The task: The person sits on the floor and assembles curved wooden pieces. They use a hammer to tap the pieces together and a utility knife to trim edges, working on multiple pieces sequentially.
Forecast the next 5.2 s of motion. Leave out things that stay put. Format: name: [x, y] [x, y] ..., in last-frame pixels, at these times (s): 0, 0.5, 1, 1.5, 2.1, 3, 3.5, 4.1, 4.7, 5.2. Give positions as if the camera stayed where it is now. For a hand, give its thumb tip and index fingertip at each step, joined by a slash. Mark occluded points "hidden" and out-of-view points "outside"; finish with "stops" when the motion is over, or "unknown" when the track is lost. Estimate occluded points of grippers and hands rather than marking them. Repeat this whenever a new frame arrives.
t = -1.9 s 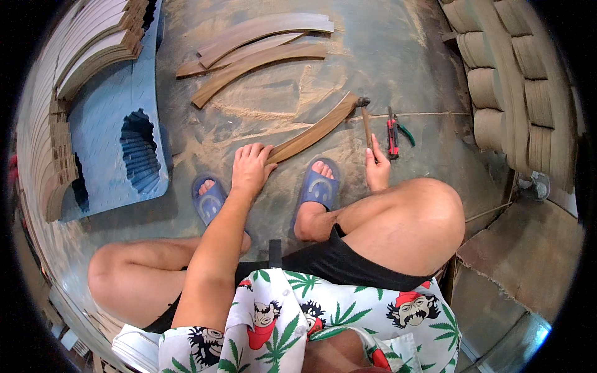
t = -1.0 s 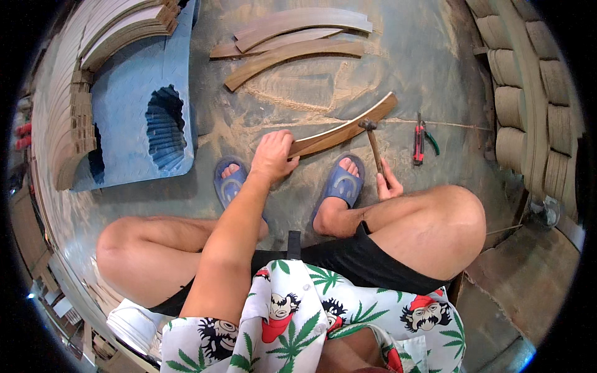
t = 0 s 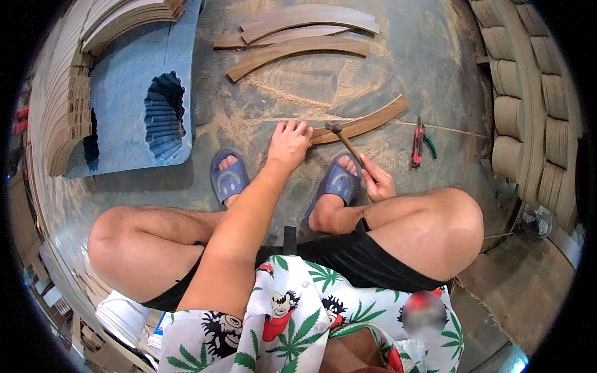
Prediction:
wooden-handled hammer: [347, 145] [345, 147] [363, 170] [349, 166] [348, 167] [348, 175] [339, 172] [348, 170] [361, 157] [364, 155]
curved wooden piece: [351, 129] [350, 127] [343, 130] outside [121, 14] [121, 12] [128, 3] stops
curved wooden piece: [294, 47] [294, 47] [294, 47] [294, 47] [294, 47] [294, 47] [306, 45] [329, 89] [351, 122] [350, 121]
left hand: [308, 145]/[309, 130] [309, 146]/[312, 131] [329, 139]/[331, 122] [297, 8]/outside [145, 2]/[140, 13] outside/[132, 1] [264, 67]/[262, 47] [298, 105]/[305, 88] [324, 141]/[331, 121] [325, 142]/[331, 121]
right hand: [363, 171]/[362, 154] [363, 172]/[363, 155] [365, 176]/[372, 160] [354, 153]/[358, 137] [347, 145]/[350, 128] [353, 167]/[358, 151] [353, 180]/[359, 164] [360, 185]/[367, 170] [368, 182]/[374, 166] [370, 181]/[374, 167]

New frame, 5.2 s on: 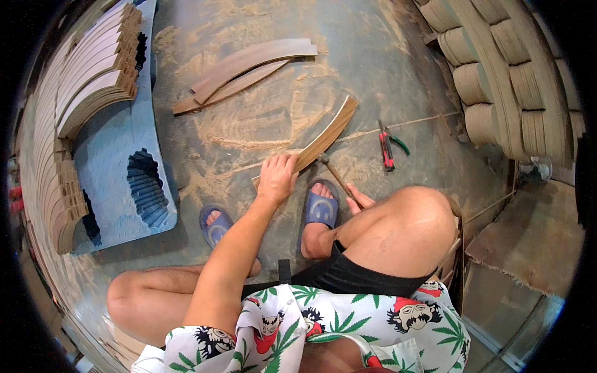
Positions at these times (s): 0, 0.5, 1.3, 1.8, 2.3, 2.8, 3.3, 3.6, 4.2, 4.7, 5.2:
wooden-handled hammer: [337, 175] [359, 168] [360, 170] [347, 157] [389, 123] [318, 168] [374, 119] [363, 128] [366, 129] [374, 124] [340, 157]
curved wooden piece: [313, 149] [268, 131] [281, 144] [297, 157] stops
left hand: [296, 175]/[296, 154] [307, 126]/[298, 134] [273, 157]/[264, 138] [293, 179]/[285, 159] [289, 181]/[290, 161] stops
right hand: [349, 199]/[349, 184] [354, 197]/[354, 182] [355, 195]/[355, 180] [358, 185]/[359, 170] [391, 142]/[393, 133] [355, 176]/[347, 163] [383, 141]/[381, 131] [378, 149]/[374, 141] [383, 142]/[379, 133] [379, 146]/[375, 136] [370, 166]/[359, 154]

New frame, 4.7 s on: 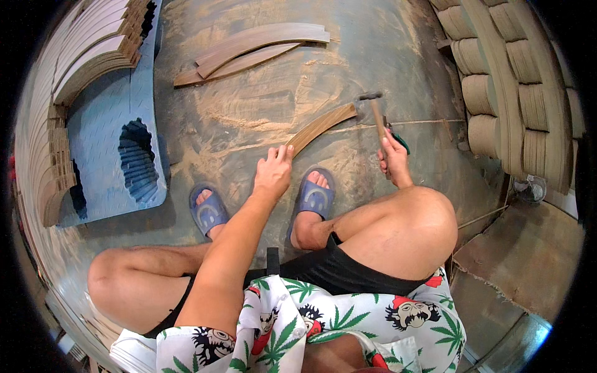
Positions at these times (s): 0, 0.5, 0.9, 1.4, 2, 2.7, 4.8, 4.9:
wooden-handled hammer: [378, 118] [337, 146] [334, 139] [381, 124] [367, 124] [376, 125] [342, 133] [334, 134]
left hand: [285, 167]/[288, 147] [285, 168]/[288, 147] [284, 168]/[288, 147] [284, 168]/[289, 146] [283, 169]/[288, 146] [284, 168]/[289, 146] [299, 162]/[310, 142] [299, 163]/[310, 143]
right hand: [380, 141]/[377, 131] [369, 161]/[360, 147] [366, 162]/[357, 145] [384, 142]/[384, 133] [376, 145]/[374, 136] [373, 148]/[373, 138] [349, 167]/[356, 155] [346, 167]/[353, 154]

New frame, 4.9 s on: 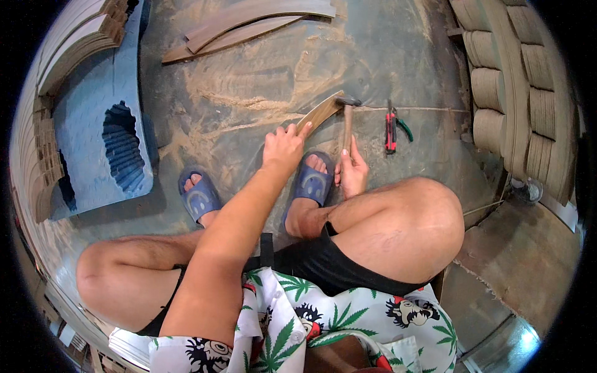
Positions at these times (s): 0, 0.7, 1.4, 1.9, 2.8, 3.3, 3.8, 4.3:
wooden-handled hammer: [348, 128] [344, 128] [366, 133] [377, 140] [366, 135] stops
red and black utility knife: [391, 130] [391, 130] [391, 130] [391, 130] [350, 127] [342, 126] [347, 129] [351, 122]
right hand: [347, 151]/[354, 137] [344, 150]/[349, 137] [350, 144]/[356, 132] [361, 150]/[369, 140] [355, 134]/[354, 126] [343, 133]/[345, 120] [347, 118]/[340, 114] [346, 126]/[353, 116]

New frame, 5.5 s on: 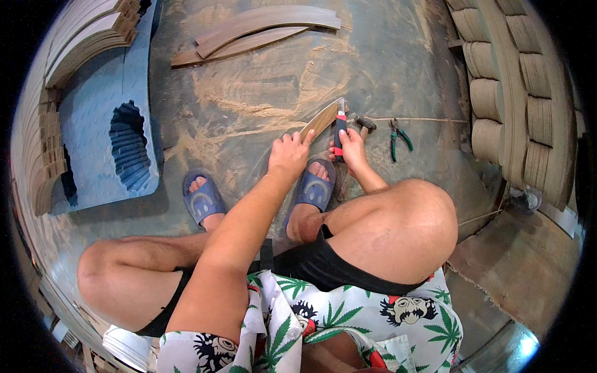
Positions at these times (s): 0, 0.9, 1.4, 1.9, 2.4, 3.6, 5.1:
wooden-handled hammer: [363, 132] [363, 132] [363, 132] [363, 132] [362, 139] [368, 128] [363, 145]
red and black utility knife: [340, 131] [342, 133] [354, 126] [392, 147] stops
curved wooden piece: [302, 138] [302, 138] [304, 137] [309, 136] [298, 137] [303, 137] [281, 130]
left hand: [304, 153]/[310, 131] [303, 151]/[311, 131] [302, 150]/[312, 130] [307, 151]/[317, 129] [300, 152]/[308, 130] [301, 149]/[308, 128] [286, 139]/[296, 121]
right hand: [341, 129]/[336, 133] [343, 130]/[338, 136] [354, 117]/[348, 125] [389, 154]/[398, 151] [358, 147]/[365, 140] [355, 134]/[363, 121] [348, 160]/[346, 144]

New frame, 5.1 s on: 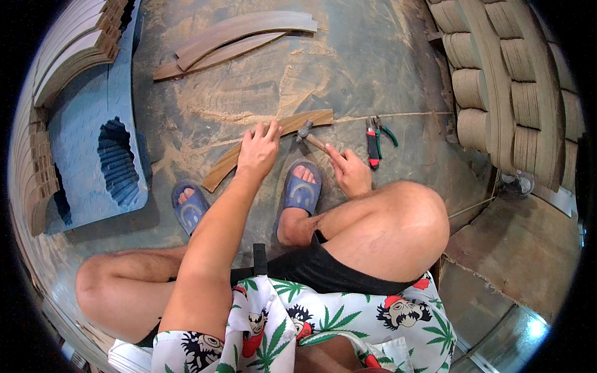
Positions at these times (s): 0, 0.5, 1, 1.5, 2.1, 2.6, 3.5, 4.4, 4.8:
wooden-handled hammer: [320, 145] [325, 130] [338, 117] [356, 98] [350, 111] [359, 125] [326, 142] [353, 124] [342, 131]
left hand: [270, 144]/[279, 126] [270, 145]/[279, 126] [275, 151]/[283, 131] [273, 139]/[288, 111] [273, 140]/[290, 114] [276, 145]/[287, 115] [273, 143]/[283, 124] stops
right hand: [332, 160]/[329, 145] [333, 151]/[331, 135] [342, 142]/[343, 128] [364, 124]/[364, 103] [355, 133]/[356, 113] [357, 146]/[361, 128] [349, 156]/[342, 141] [363, 131]/[358, 122] [352, 140]/[346, 132]

